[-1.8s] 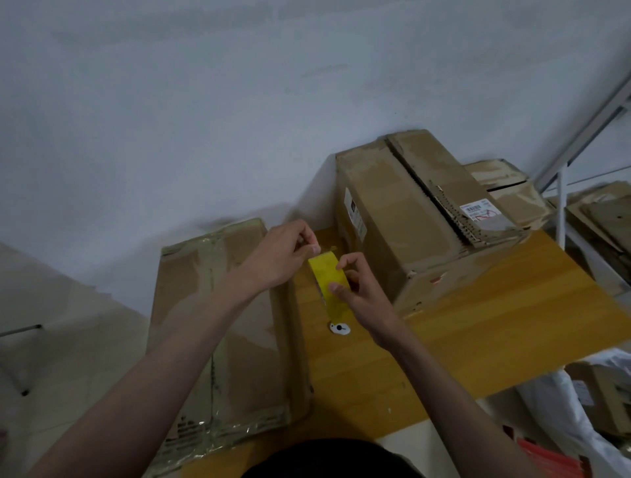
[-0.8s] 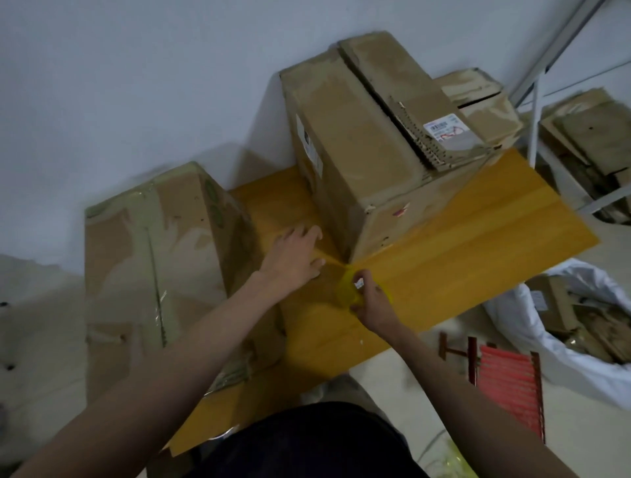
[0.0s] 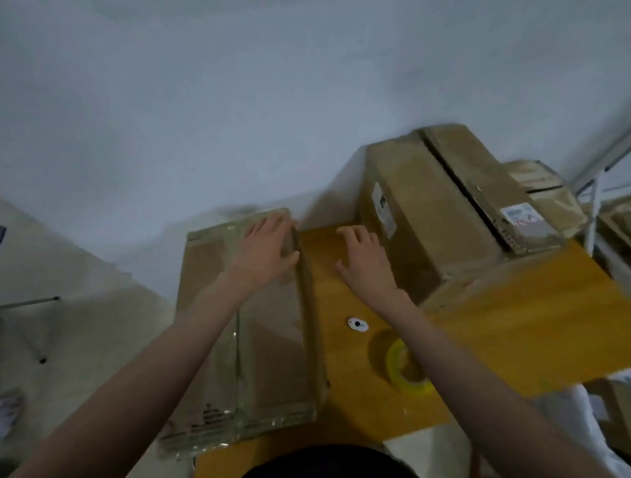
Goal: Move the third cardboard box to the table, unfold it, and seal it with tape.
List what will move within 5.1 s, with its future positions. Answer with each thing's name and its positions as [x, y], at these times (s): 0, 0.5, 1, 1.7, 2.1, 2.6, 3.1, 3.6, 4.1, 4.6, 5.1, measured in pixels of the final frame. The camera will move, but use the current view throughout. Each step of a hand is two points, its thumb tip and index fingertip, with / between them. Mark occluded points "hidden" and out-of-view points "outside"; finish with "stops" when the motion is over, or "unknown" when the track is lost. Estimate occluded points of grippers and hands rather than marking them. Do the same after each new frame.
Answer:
cardboard box with green print: [248, 330] [241, 320] [256, 317] [263, 315] [264, 313] [264, 310] [265, 311] [265, 309] [265, 308] [266, 307] [265, 312]
left hand: [298, 253]/[294, 220] [213, 229]/[211, 208] [244, 224]/[248, 211] [246, 214]/[251, 221] [213, 222]/[219, 221] [207, 219]/[210, 218] [207, 224]/[205, 212] [219, 216]/[226, 218] [218, 215]/[228, 219] [229, 213]/[234, 216] [251, 218]/[249, 212]
right hand: [340, 261]/[340, 231] [260, 213]/[246, 196] [256, 220]/[255, 213] [264, 211]/[262, 218] [285, 207]/[281, 214] [298, 206]/[299, 205] [304, 210]/[307, 206] [301, 210]/[304, 211] [301, 202]/[303, 215] [284, 204]/[281, 200] [275, 212]/[274, 206]

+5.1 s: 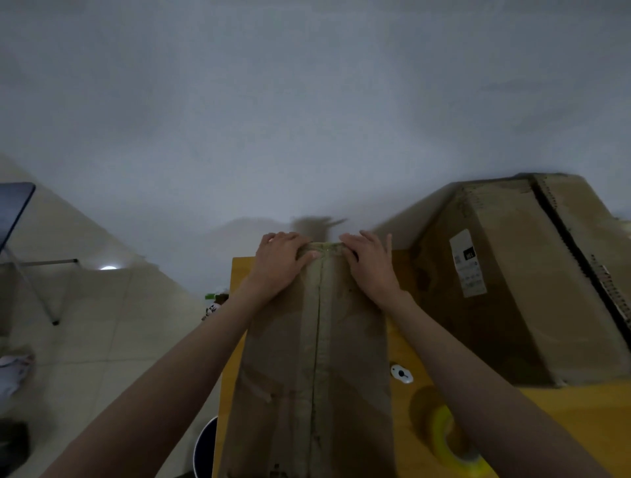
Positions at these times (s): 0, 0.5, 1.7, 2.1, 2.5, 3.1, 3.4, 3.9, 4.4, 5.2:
cardboard box with green print: [314, 360] [302, 382] [295, 458] [296, 407] [284, 379] [312, 392] [337, 401] [351, 412] [365, 401] [350, 377]
left hand: [316, 250]/[310, 239] [309, 379]/[306, 324] outside/[281, 457] [264, 469]/[233, 410] [236, 470]/[209, 408] [316, 473]/[273, 405] [323, 472]/[288, 399] outside/[275, 410] outside/[291, 401] [351, 460]/[329, 406]
right hand: [344, 247]/[341, 237] [308, 382]/[316, 319] outside/[345, 459] [372, 440]/[361, 432] [358, 416]/[349, 418] [393, 431]/[377, 431] [419, 428]/[411, 424] [418, 437]/[431, 405] [353, 430]/[356, 392] [384, 416]/[362, 380]

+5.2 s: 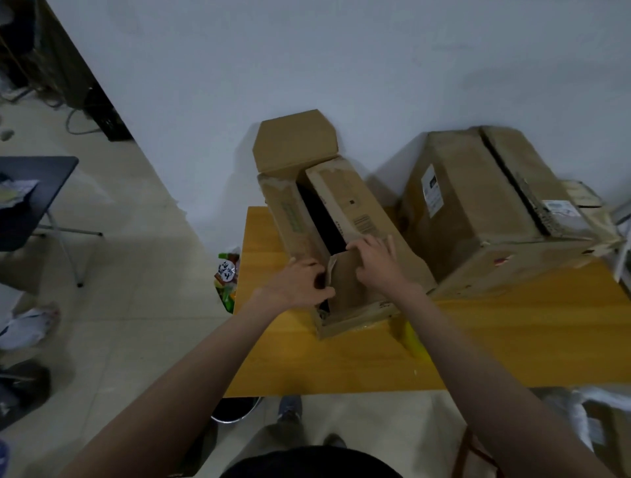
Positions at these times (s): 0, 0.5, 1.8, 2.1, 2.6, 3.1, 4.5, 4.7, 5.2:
cardboard box with green print: [338, 241] [346, 245] [322, 258] [320, 256] [325, 258] [329, 258] [327, 233] stops
left hand: [337, 288]/[323, 270] [319, 277]/[309, 273] [274, 275]/[270, 279] [269, 274]/[264, 290] [264, 260]/[245, 229] [319, 283]/[298, 279] [301, 170]/[271, 138] [302, 161]/[268, 127] [286, 183]/[286, 186]
right hand: [362, 270]/[347, 248] [358, 261]/[347, 252] [329, 300]/[378, 258] [328, 303]/[350, 250] [393, 253]/[387, 250] [427, 253]/[421, 232] [356, 169]/[362, 148] [347, 152]/[356, 124] [366, 160]/[361, 169]

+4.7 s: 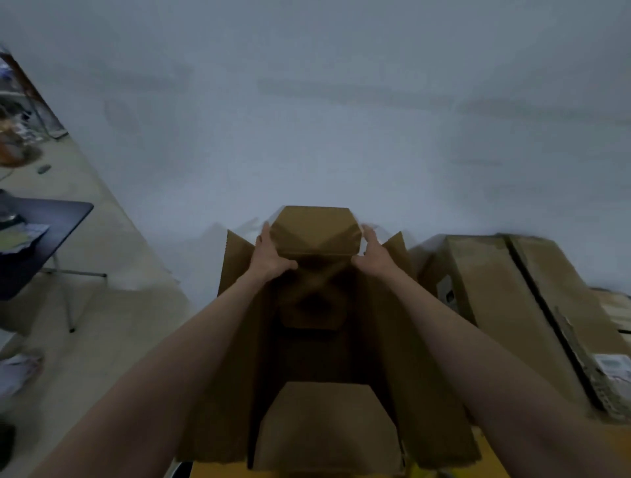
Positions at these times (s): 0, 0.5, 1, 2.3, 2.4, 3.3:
cardboard box with green print: [320, 355] [322, 360] [317, 376] [331, 381] [334, 390] [360, 416]
left hand: [298, 264]/[265, 222] [277, 288]/[278, 286] [287, 279]/[277, 233] [317, 368]/[317, 324] [326, 375]/[327, 332] outside
right hand: [350, 257]/[363, 225] [371, 270]/[365, 276] [333, 288]/[345, 264] [374, 386]/[376, 350] [384, 392]/[381, 353] outside

